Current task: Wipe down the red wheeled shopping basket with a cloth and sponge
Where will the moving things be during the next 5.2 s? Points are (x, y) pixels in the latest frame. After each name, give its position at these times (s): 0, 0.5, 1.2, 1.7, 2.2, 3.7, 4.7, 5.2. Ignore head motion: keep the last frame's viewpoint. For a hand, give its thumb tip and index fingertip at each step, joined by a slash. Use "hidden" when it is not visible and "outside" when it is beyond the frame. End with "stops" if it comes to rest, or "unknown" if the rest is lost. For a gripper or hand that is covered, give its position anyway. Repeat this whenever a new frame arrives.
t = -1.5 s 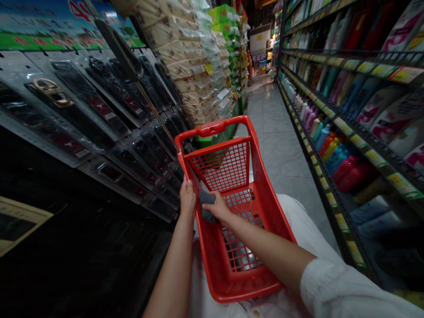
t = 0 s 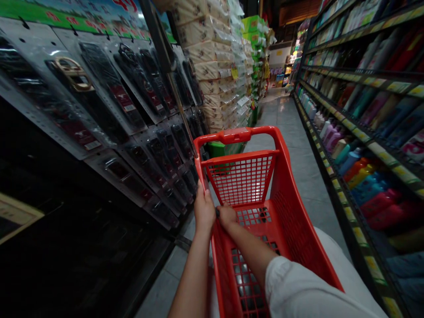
red wheeled shopping basket: (255, 230) (256, 240) (253, 231) (252, 233) (257, 239) (249, 232) (252, 236) (254, 240)
dark grey cloth: (218, 213) (233, 234) (230, 213) (256, 213) (234, 253) (244, 218) (263, 225) (247, 284)
left hand: (207, 189)/(201, 177) (210, 188)/(202, 176) (207, 189)/(201, 177) (208, 188)/(202, 176) (208, 190)/(202, 177) (207, 196)/(206, 177) (211, 195)/(211, 179) (211, 194)/(212, 185)
right hand: (220, 211)/(218, 210) (241, 237)/(235, 234) (234, 215)/(229, 212) (260, 213)/(254, 209) (238, 259)/(227, 252) (246, 219)/(242, 216) (255, 235)/(258, 229) (260, 288)/(246, 270)

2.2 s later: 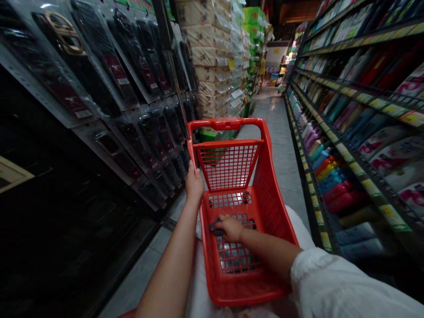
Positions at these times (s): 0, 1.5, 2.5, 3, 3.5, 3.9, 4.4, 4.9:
red wheeled shopping basket: (237, 212) (231, 205) (233, 208) stops
dark grey cloth: (217, 228) (228, 201) (244, 207) (226, 252) (227, 258) (223, 261) (219, 245) (216, 248)
left hand: (197, 169)/(193, 159) (197, 175)/(196, 158) (200, 174)/(201, 161) (200, 173)/(202, 166) (199, 174)/(202, 167) (199, 173)/(201, 166) (198, 175)/(199, 164) (199, 175)/(194, 159)
right hand: (220, 233)/(210, 228) (229, 201)/(226, 199) (236, 215)/(239, 211) (236, 254)/(226, 241) (236, 261)/(227, 245) (226, 266)/(219, 262) (219, 251)/(215, 239) (215, 249)/(212, 232)

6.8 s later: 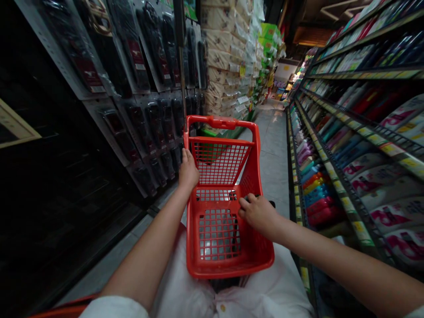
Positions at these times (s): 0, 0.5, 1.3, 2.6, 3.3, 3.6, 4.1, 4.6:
dark grey cloth: (270, 205) (261, 150) (226, 136) (249, 141) (245, 178) (245, 177) (245, 177) (242, 195)
right hand: (248, 221)/(243, 224) (244, 159)/(244, 159) (228, 141)/(225, 133) (251, 147)/(247, 148) (235, 184)/(234, 181) unknown

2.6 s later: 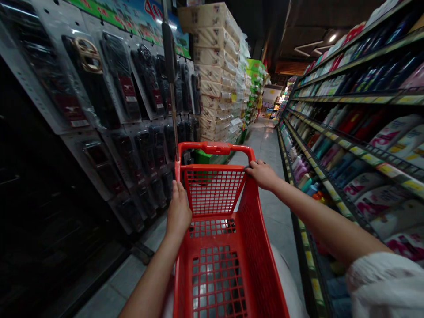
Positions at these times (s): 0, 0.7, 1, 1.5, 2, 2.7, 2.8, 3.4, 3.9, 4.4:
red wheeled shopping basket: (220, 238) (223, 236) (220, 233) (223, 240) (224, 245) (224, 245) (225, 246) (218, 243) (224, 241) (223, 241)
dark grey cloth: (248, 168) (247, 206) (247, 206) (247, 206) (244, 231) (249, 290) (248, 294) (227, 227) (240, 299) (251, 243)
left hand: (181, 205)/(181, 180) (193, 198)/(189, 183) (195, 198)/(188, 184) (194, 197)/(189, 185) stops
right hand: (250, 175)/(247, 174) (236, 214)/(234, 210) unknown

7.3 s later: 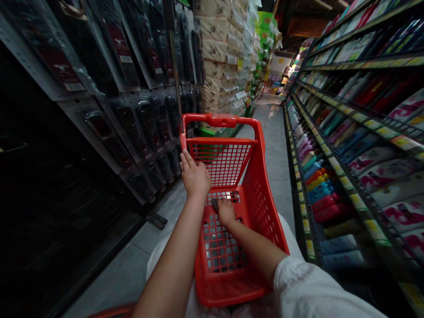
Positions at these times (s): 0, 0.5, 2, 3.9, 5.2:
dark grey cloth: (216, 205) (230, 206) (226, 215) (202, 241) (224, 305)
left hand: (206, 173)/(202, 167) (206, 173)/(202, 167) (205, 173)/(202, 168) (206, 170)/(204, 165) (202, 171)/(191, 154)
right hand: (221, 210)/(217, 203) (233, 207)/(231, 201) (230, 224)/(226, 216) (201, 246)/(198, 230) (239, 295)/outside

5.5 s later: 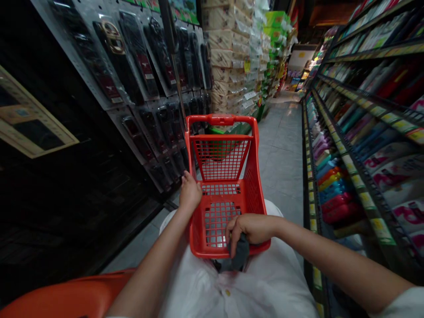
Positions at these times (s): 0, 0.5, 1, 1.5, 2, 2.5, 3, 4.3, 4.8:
red wheeled shopping basket: (225, 188) (222, 182) (216, 174) (210, 173) (205, 172) (205, 167) (208, 169) stops
dark grey cloth: (237, 253) (250, 237) (237, 188) (235, 174) (236, 154) (252, 141) (266, 131) (256, 153) (278, 134)
left hand: (197, 183)/(188, 171) (193, 178)/(194, 168) (190, 166)/(192, 159) (186, 160)/(188, 152) (179, 153)/(182, 146) (234, 164)/(235, 164) (233, 168)/(234, 172) (233, 169)/(232, 180) (231, 170)/(229, 180)
right hand: (242, 243)/(232, 262) (248, 240)/(249, 246) (238, 200)/(230, 199) (240, 175)/(228, 172) (240, 154)/(231, 152) (259, 143)/(248, 138) (268, 134)/(259, 130) (254, 162)/(261, 145) (279, 141)/(284, 126)

